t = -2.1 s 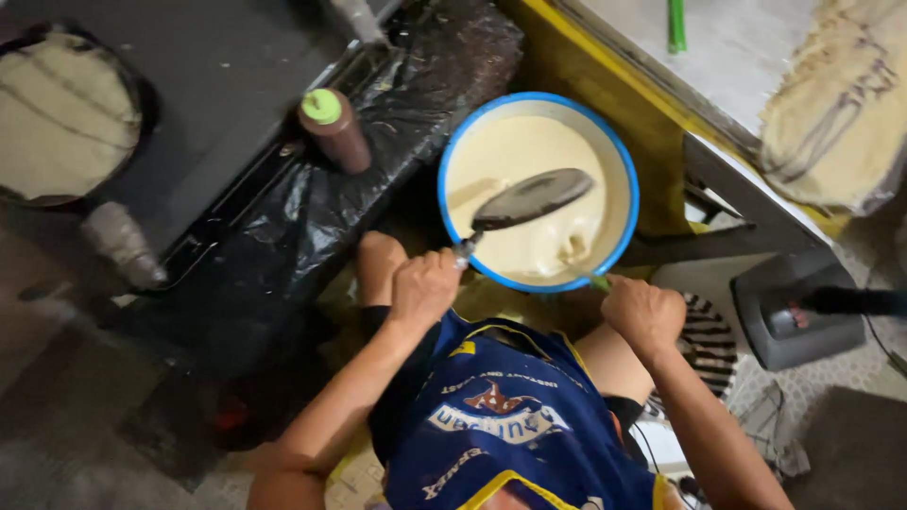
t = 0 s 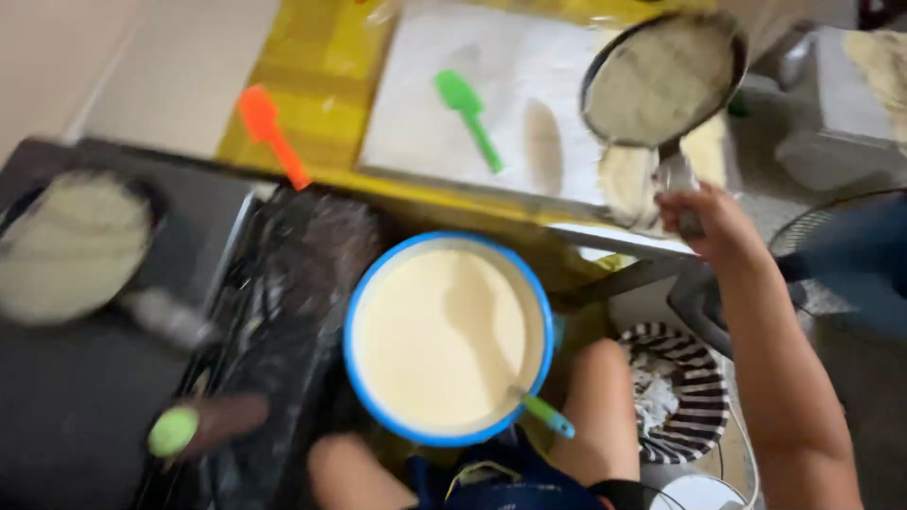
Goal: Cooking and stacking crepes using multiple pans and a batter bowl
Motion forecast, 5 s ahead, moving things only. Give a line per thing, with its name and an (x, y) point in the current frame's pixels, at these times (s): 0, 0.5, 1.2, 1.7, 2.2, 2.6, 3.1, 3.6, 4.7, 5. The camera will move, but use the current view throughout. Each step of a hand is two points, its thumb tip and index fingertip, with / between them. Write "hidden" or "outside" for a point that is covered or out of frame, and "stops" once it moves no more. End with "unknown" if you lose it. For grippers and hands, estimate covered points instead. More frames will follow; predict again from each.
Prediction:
black crepe pan with wrapped handle: (662, 79) (659, 42) (275, 288) outside (434, 363) (480, 359) (458, 363) (128, 464) (415, 351) (409, 342)
ladle with green handle: (539, 408) (539, 408) (539, 408) (539, 408) (539, 408) (539, 408) (539, 408) (539, 408) (545, 356) (555, 366)
chocolate squeeze bottle with green cap: (210, 424) (210, 424) (210, 424) (215, 396) (465, 399) (543, 376) (468, 386) (295, 371) (219, 423) (219, 423)
right hand: (664, 195)/(666, 193) (693, 111)/(702, 86) (450, 338)/(429, 384) (212, 428)/(228, 346) (479, 424)/(475, 356) (556, 407)/(554, 361) (473, 417)/(484, 352) (290, 397)/(301, 338) (607, 334)/(611, 339) (630, 366)/(632, 337)

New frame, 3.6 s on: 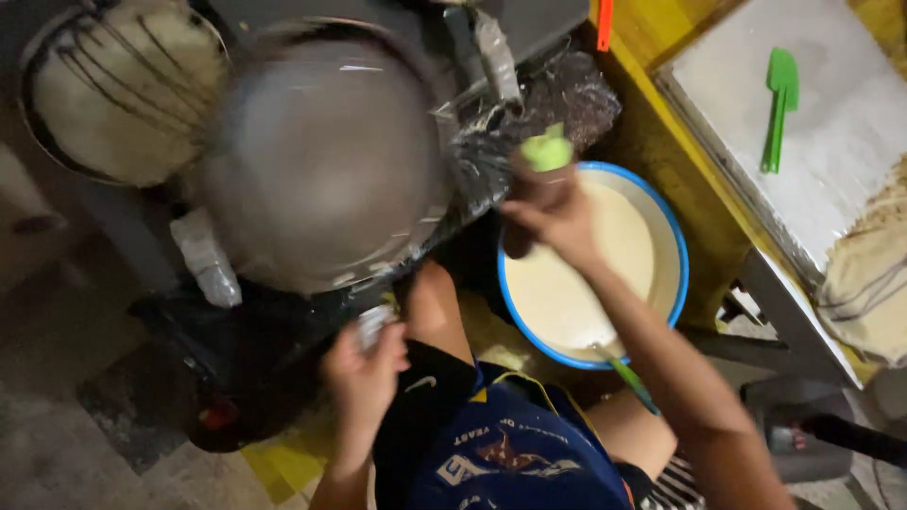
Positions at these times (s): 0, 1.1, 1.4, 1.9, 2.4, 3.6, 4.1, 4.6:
black crepe pan with wrapped handle: (326, 156) (575, 266) (582, 256) (592, 234) (568, 228) (640, 281) (628, 273) (612, 277)
ladle with green handle: (628, 377) (688, 342) (707, 354) (676, 305) (689, 276) (725, 319) (693, 295) (640, 353)
chocolate squeeze bottle with green cap: (536, 191) (426, 185) stops
left hand: (396, 330)/(391, 329) (515, 344)/(492, 352) (513, 323)/(481, 320) (539, 292)/(522, 309) (524, 314)/(532, 334) (568, 355)/(554, 366) (562, 335)/(545, 346) (521, 325)/(508, 302)
right hand: (505, 209)/(537, 172) (733, 370)/(726, 377) (748, 406)/(759, 387) (701, 377)/(726, 354) (710, 363)/(737, 330) (736, 401)/(764, 387) (704, 369)/(725, 351) (660, 402)/(662, 382)

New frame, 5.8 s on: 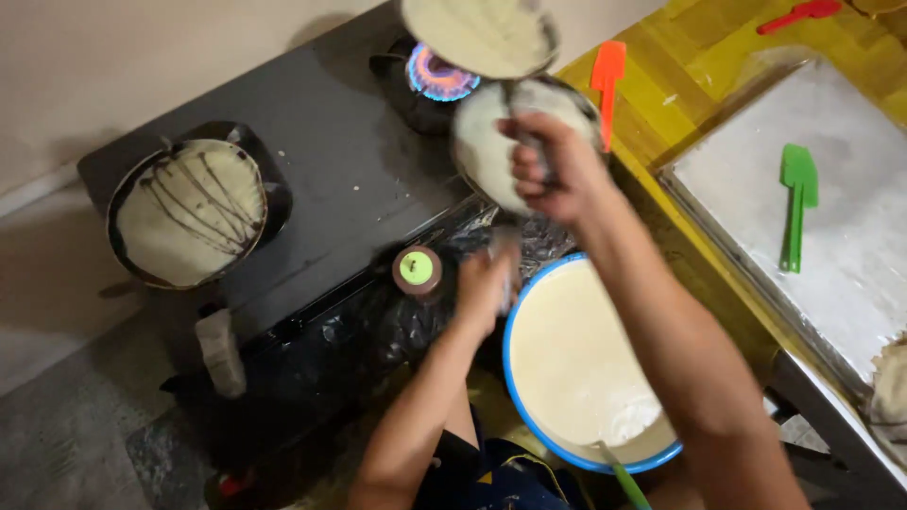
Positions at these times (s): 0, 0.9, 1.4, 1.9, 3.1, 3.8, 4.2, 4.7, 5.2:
black crepe pan with wrapped handle: (479, 31) outside outside outside (565, 229) (419, 344) (604, 415) (564, 378) (259, 326)
black crepe pan with wrapped handle: (524, 144) hidden hidden hidden (458, 166) stops
ladle with green handle: (624, 479) (624, 479) (624, 479) (624, 479) (624, 479) (624, 479) (624, 479) (624, 479) (651, 475)
chocolate squeeze bottle with green cap: (418, 272) (418, 272) (418, 272) (418, 272) (418, 272) (539, 367) (665, 500) (696, 457) (420, 268)
left hand: (512, 252)/(514, 271) (498, 281)/(438, 238) (465, 328)/(486, 359) (503, 367)/(513, 390) (628, 431)/(608, 416) (416, 459)/(407, 483) (545, 491)/(526, 506) (507, 474)/(499, 495) (346, 499)/(351, 491)
right hand: (520, 119)/(505, 126) outside outside outside (614, 397)/(572, 391) (504, 374)/(548, 314) outside/(661, 462) (646, 434)/(694, 391) (403, 290)/(430, 246)

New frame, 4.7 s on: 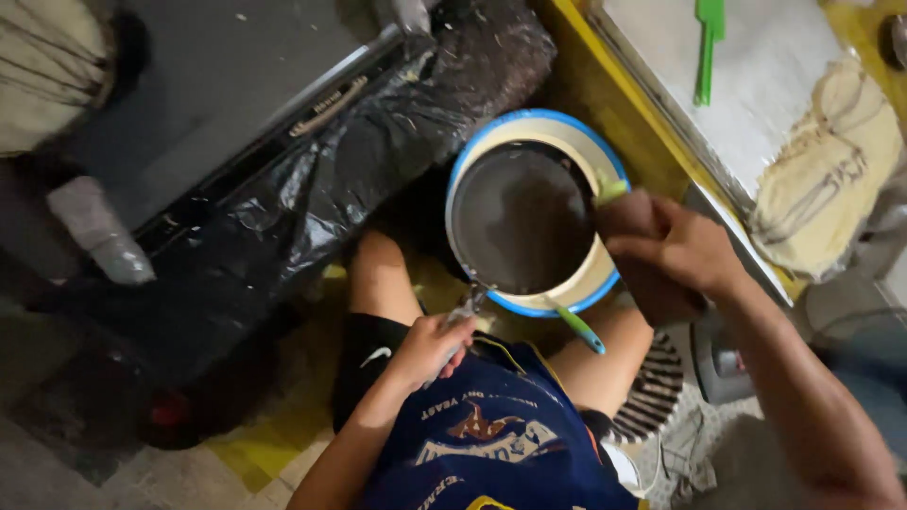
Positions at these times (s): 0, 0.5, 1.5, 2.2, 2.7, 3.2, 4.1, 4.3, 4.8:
black crepe pan with wrapped handle: (520, 217) (158, 194) (520, 203) (501, 158) (524, 140) (571, 230) (572, 213) (550, 210) (562, 233)
ladle with green handle: (575, 324) (598, 307) (649, 266) (623, 201) (613, 223) (608, 239) (653, 245) (612, 274) (580, 299)
chocolate squeeze bottle with green cap: (645, 255) (351, 118) stops
left hand: (472, 322)/(467, 342) (315, 370)/(319, 362) (456, 264)/(424, 267) (460, 228)/(455, 256) (502, 250)/(501, 273) (524, 281)/(501, 298) (509, 291)/(488, 302) (473, 280)/(444, 277) (467, 282)/(459, 279)
right hand: (602, 245)/(636, 207) (334, 149)/(357, 95) (698, 307)/(703, 292) (659, 271)/(671, 233) (656, 307)/(669, 266) (638, 306)/(648, 282) (678, 323)/(696, 304) (640, 330)/(654, 315) (614, 335)/(607, 334)

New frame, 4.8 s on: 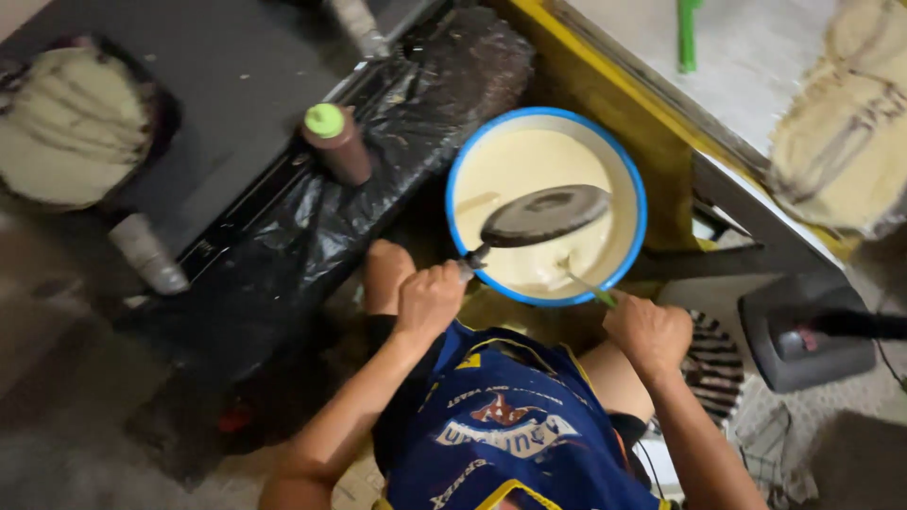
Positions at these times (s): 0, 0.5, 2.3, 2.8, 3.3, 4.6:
black crepe pan with wrapped handle: (74, 127) (74, 127) outside outside outside outside
black crepe pan with wrapped handle: (544, 217) (471, 192) hidden hidden hidden hidden
ladle with green handle: (590, 285) (522, 291) (613, 303) stops
crepe with chocolate stripes: (74, 127) (74, 127) (74, 127) (74, 127) (74, 127) (872, 55)
left hand: (459, 274)/(451, 272) (485, 273)/(478, 288) unknown
right hand: (619, 314)/(616, 316) (491, 301)/(504, 285) (870, 142)/outside (884, 151)/outside (881, 78)/(873, 90) outside

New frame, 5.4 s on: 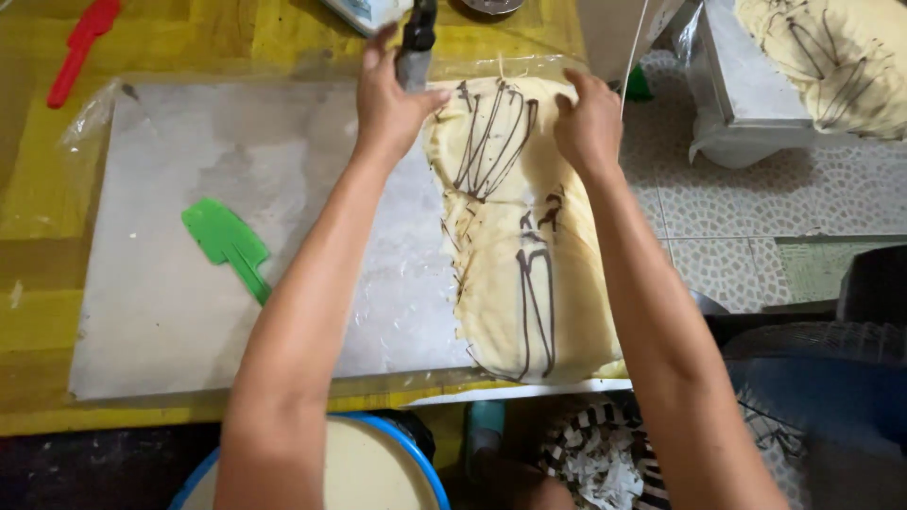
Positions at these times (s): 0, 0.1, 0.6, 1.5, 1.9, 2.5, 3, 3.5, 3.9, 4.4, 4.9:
black crepe pan with wrapped handle: (421, 21) (405, 14) outside outside outside outside outside outside outside outside outside
left hand: (452, 86)/(413, 37) (443, 117)/(410, 86) outside outside outside outside outside outside outside outside outside
right hand: (561, 96)/(566, 66) (565, 126)/(560, 107) outside/(462, 466) outside outside outside outside outside outside outside outside

